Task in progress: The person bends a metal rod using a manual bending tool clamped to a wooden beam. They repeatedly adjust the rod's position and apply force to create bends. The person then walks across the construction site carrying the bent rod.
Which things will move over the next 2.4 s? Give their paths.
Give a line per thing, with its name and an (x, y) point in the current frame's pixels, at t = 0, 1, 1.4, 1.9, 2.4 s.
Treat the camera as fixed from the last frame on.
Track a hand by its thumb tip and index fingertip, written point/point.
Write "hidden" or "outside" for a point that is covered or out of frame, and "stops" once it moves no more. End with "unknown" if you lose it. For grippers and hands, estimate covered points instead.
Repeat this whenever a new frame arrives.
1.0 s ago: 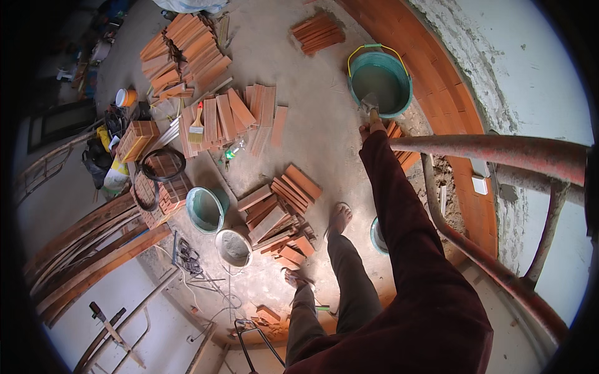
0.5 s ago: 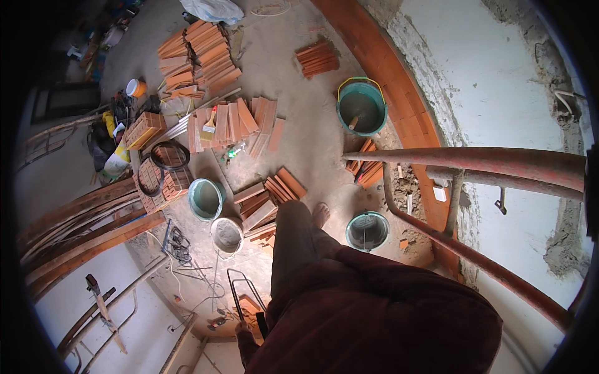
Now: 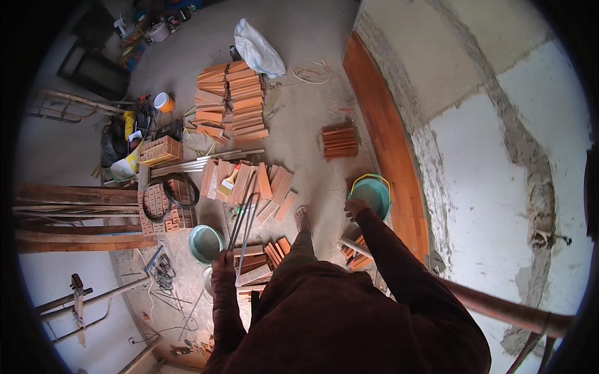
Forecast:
bent U-shaped metal rods: (243, 223) outside outside outside outside
left hand: (228, 252)/(228, 256) (248, 19)/(257, 28) outside outside outside
right hand: (344, 205)/(342, 206) outside outside outside outside

